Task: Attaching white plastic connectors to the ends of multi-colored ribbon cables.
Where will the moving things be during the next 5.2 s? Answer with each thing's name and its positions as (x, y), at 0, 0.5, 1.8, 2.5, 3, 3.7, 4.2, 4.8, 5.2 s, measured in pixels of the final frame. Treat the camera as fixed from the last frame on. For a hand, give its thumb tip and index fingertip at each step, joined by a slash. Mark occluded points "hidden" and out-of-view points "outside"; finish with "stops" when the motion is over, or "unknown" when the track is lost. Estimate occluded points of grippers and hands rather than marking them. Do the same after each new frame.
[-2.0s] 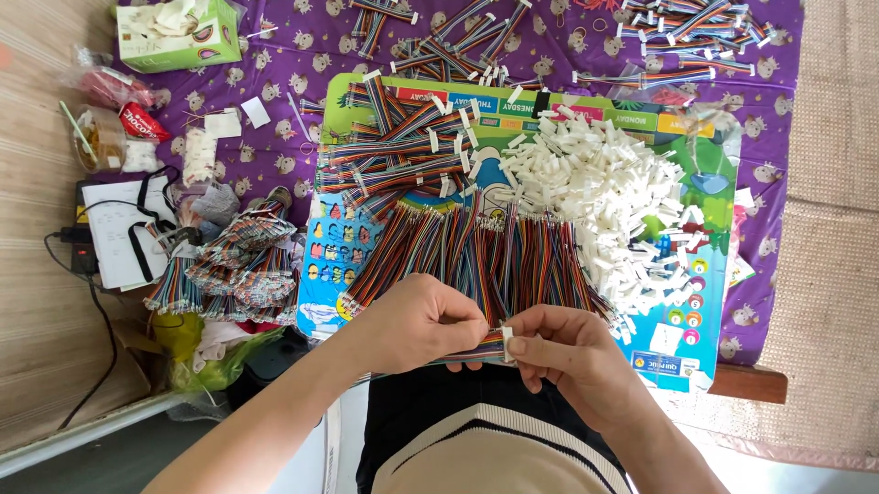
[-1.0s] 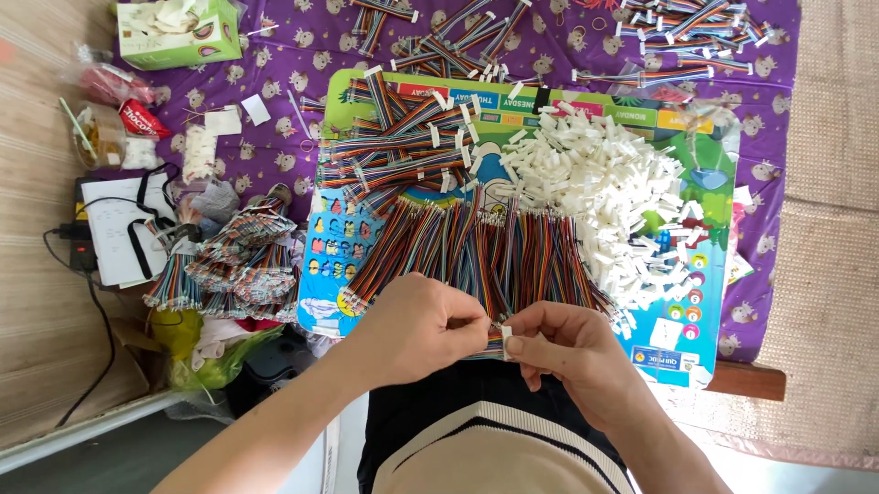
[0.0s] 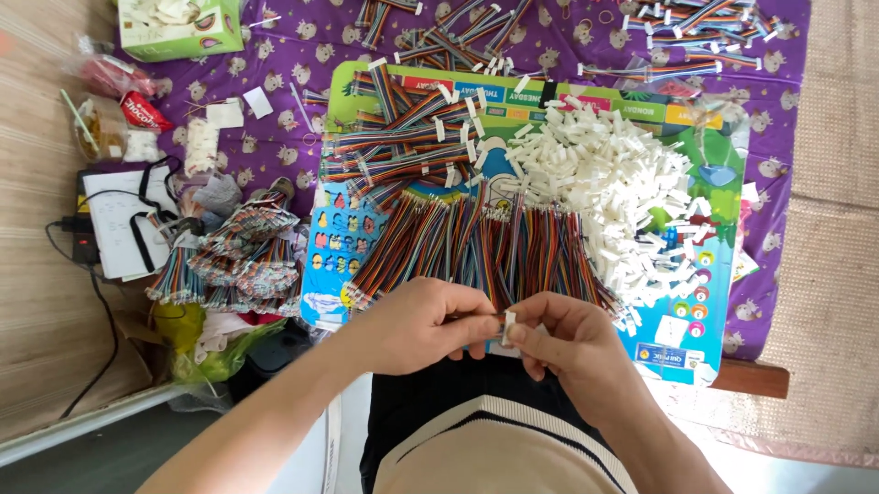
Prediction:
multi-colored ribbon cable: hidden hidden (515, 282) (480, 288) (476, 359) (473, 361) (471, 328) (478, 353) (436, 361)
white plastic connector: hidden hidden hidden hidden hidden hidden (551, 316) (527, 342) (522, 346)
left hand: (496, 326)/(482, 348) (491, 337)/(462, 352) (510, 304)/(536, 320) (481, 226)/(501, 233) (529, 333)/(521, 351) (518, 331)/(515, 346) (504, 312)/(513, 325) (507, 355)/(519, 365) (499, 359)/(493, 374)
right hand: (510, 333)/(507, 327) (496, 334)/(495, 326) (524, 342)/(512, 361) (487, 361)/(470, 374) (527, 288)/(516, 300) (531, 293)/(518, 329) (554, 317)/(528, 268) (518, 350)/(502, 346) (532, 350)/(511, 331)

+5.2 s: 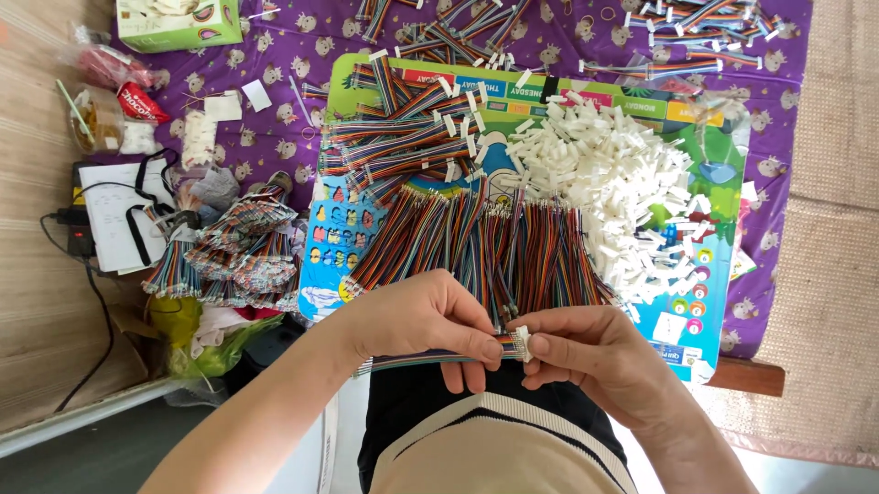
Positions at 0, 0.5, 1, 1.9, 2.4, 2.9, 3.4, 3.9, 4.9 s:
multi-colored ribbon cable: (437, 357) (435, 353) (436, 350) (445, 352) (460, 348) (466, 351) (467, 353) (474, 352) (471, 326)
white plastic connector: (523, 343) (518, 344) (517, 343) (516, 343) (517, 343) (517, 346) (513, 341) (501, 348) (504, 325)
left hand: (501, 355)/(494, 370) (496, 355)/(484, 368) (496, 353)/(483, 364) (498, 352)/(480, 364) (501, 354)/(487, 370) (502, 361)/(489, 378) (503, 352)/(492, 367) (484, 361)/(467, 384) (487, 334)/(457, 344)
right hand: (533, 347)/(512, 328) (527, 350)/(509, 330) (520, 348)/(512, 338) (517, 347)/(509, 337) (520, 345)/(512, 336) (522, 350)/(511, 341) (513, 349)/(506, 341) (503, 358)/(500, 359) (507, 331)/(506, 321)

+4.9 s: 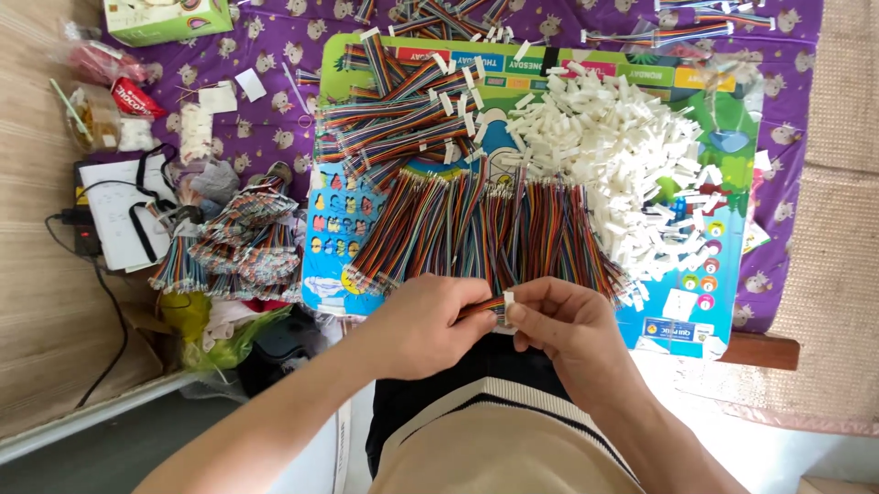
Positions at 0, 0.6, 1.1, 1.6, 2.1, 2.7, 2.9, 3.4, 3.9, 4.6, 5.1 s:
multi-colored ribbon cable: (474, 309) (434, 115) (417, 134) stops
white plastic connector: (508, 306) (470, 102) hidden hidden hidden hidden hidden hidden hidden hidden hidden
handful of white plastic connectors: hidden hidden (637, 150) (661, 194) (673, 199) (678, 192) (676, 190) (586, 257) (541, 356) hidden hidden
multi-colored ribbon cable: hidden hidden hidden hidden hidden hidden hidden hidden (475, 262) (468, 273) (463, 299)
left hand: (491, 316)/(460, 327) (445, 138)/(448, 111) (377, 260)/(358, 252) (369, 277)/(358, 282) (368, 252)/(364, 262) (374, 274)/(358, 260) (417, 283)/(400, 275) (433, 291)/(412, 296) (438, 269)/(467, 281) (485, 279)/(502, 283) (479, 235)/(499, 238)
right hand: (511, 312)/(510, 302) (600, 137)/(624, 119) (616, 125)/(617, 165) (683, 162)/(665, 152) (695, 152)/(687, 131) (711, 176)/(702, 152) (695, 166)/(698, 154) (574, 204)/(539, 203) (498, 326)/(481, 346) (486, 347)/(512, 375) (499, 350)/(491, 352)

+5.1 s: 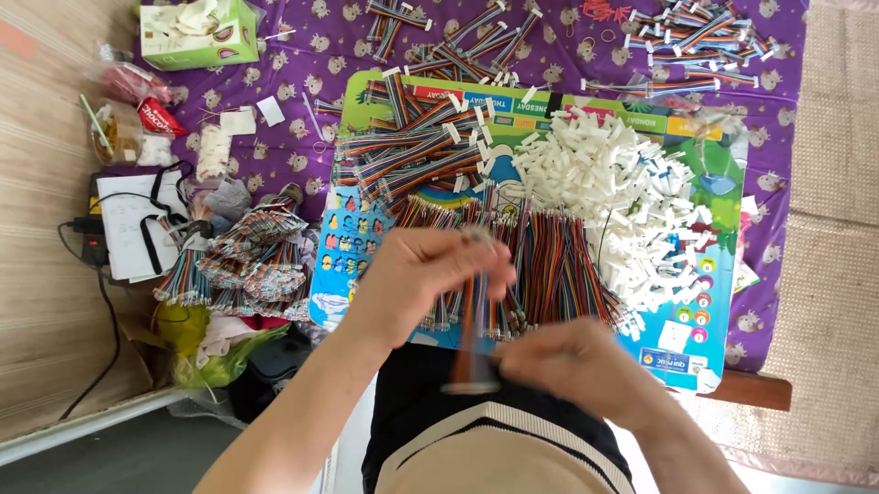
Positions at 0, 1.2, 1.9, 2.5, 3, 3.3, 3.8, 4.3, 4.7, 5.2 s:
handful of white plastic connectors: hidden (546, 308) (542, 323) (564, 323) (569, 329) (569, 327) (568, 328) (571, 320) (566, 321) (561, 319)
multi-colored ribbon cable: (474, 313) (455, 324) (465, 331) (433, 320) (432, 323) (432, 326) (433, 327) (438, 323) (447, 320) (489, 304)
left hand: (492, 254)/(508, 259) (494, 295)/(503, 307) (508, 323)/(510, 332) (499, 322)/(492, 331) (502, 329)/(489, 349) (502, 334)/(486, 352) (502, 336)/(486, 352) (507, 332)/(484, 345) (502, 334)/(490, 345) (505, 324)/(495, 344)
right hand: (502, 368)/(494, 370) (539, 281)/(507, 262) (509, 301)/(496, 299) (526, 309)/(507, 308) (526, 333)/(504, 308) (528, 334)/(506, 313) (529, 338)/(510, 319) (526, 326)/(508, 306) (522, 331)/(510, 323) (514, 322)/(513, 319)

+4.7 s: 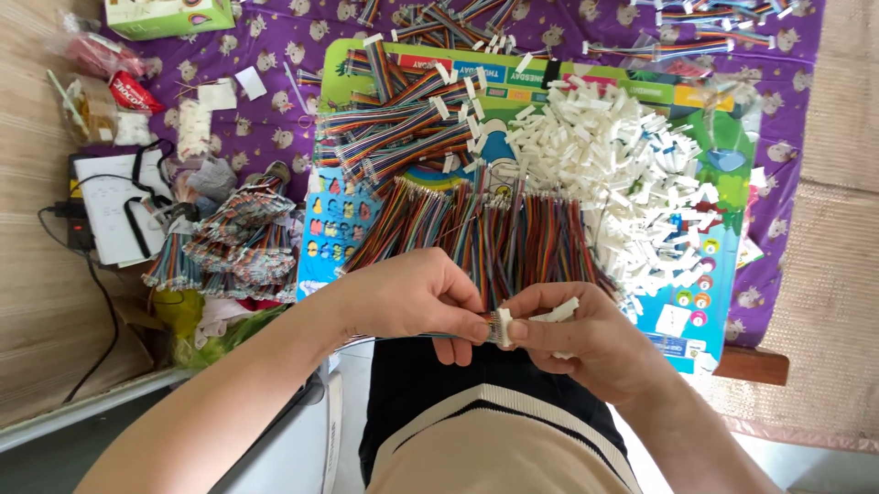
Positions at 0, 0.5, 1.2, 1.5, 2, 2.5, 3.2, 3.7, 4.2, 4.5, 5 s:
handful of white plastic connectors: (558, 318) (553, 316) (552, 312) (544, 314) (555, 304) (551, 314) (563, 359) (574, 397) (549, 383) (548, 384) (556, 364)
multi-colored ribbon cable: (423, 335) (471, 316) (464, 302) (467, 300) (485, 280) (486, 290) (407, 101) stops
white plastic connector: (504, 327) (502, 309) (499, 301) (493, 298) (510, 275) (506, 286) (439, 56) stops
multi-colored ribbon cable: hidden hidden hidden hidden hidden hidden hidden (486, 292) (515, 260) (491, 261) (468, 306)
left hand: (489, 336)/(476, 347) (493, 324)/(482, 346) (481, 311)/(459, 329) (486, 308)/(458, 323) (501, 288)/(478, 306) (503, 299)/(479, 310) (483, 328)/(489, 297) (514, 336)/(541, 321) (519, 320)/(538, 319) (512, 291)/(532, 294) (491, 256)/(506, 263)
right hand: (512, 330)/(500, 319) (504, 319)/(503, 315) (504, 310)/(507, 300) (495, 307)/(494, 303) (510, 285)/(508, 277) (506, 295)/(501, 289) (540, 286)/(527, 300) (531, 349)/(506, 376) (505, 333)/(531, 377) (497, 346)/(529, 385) (517, 356)/(513, 370)

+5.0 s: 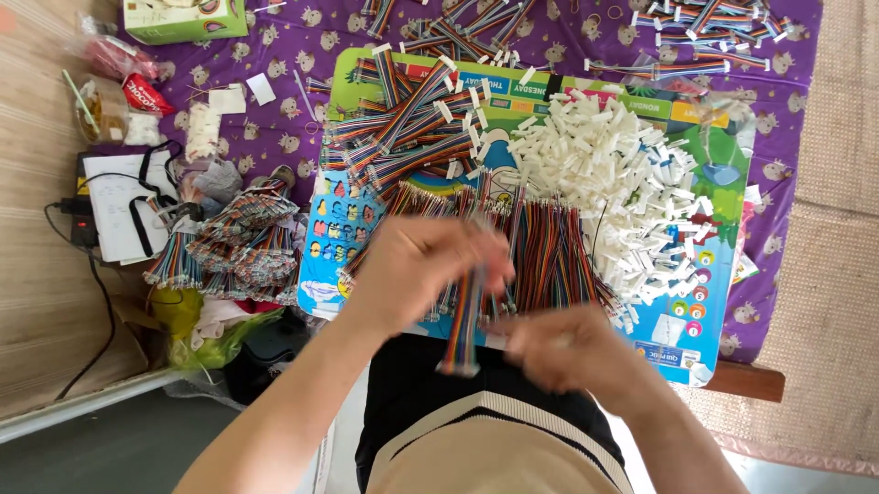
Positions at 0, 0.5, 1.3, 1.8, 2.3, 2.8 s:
handful of white plastic connectors: (552, 362) (560, 342) (553, 353) (549, 354) (547, 353) (535, 319)
multi-colored ribbon cable: (468, 299) (468, 354) (457, 364) (453, 360) (454, 354) (458, 330)
left hand: (492, 251)/(506, 259) (516, 327)/(512, 340) (507, 334)/(507, 340) (502, 326)/(507, 331) (503, 315)/(509, 328) (493, 310)/(499, 317)
right hand: (514, 354)/(510, 367) (525, 281)/(510, 290) (520, 285)/(509, 309) (518, 283)/(533, 342) (511, 287)/(493, 307) (526, 302)/(498, 264)

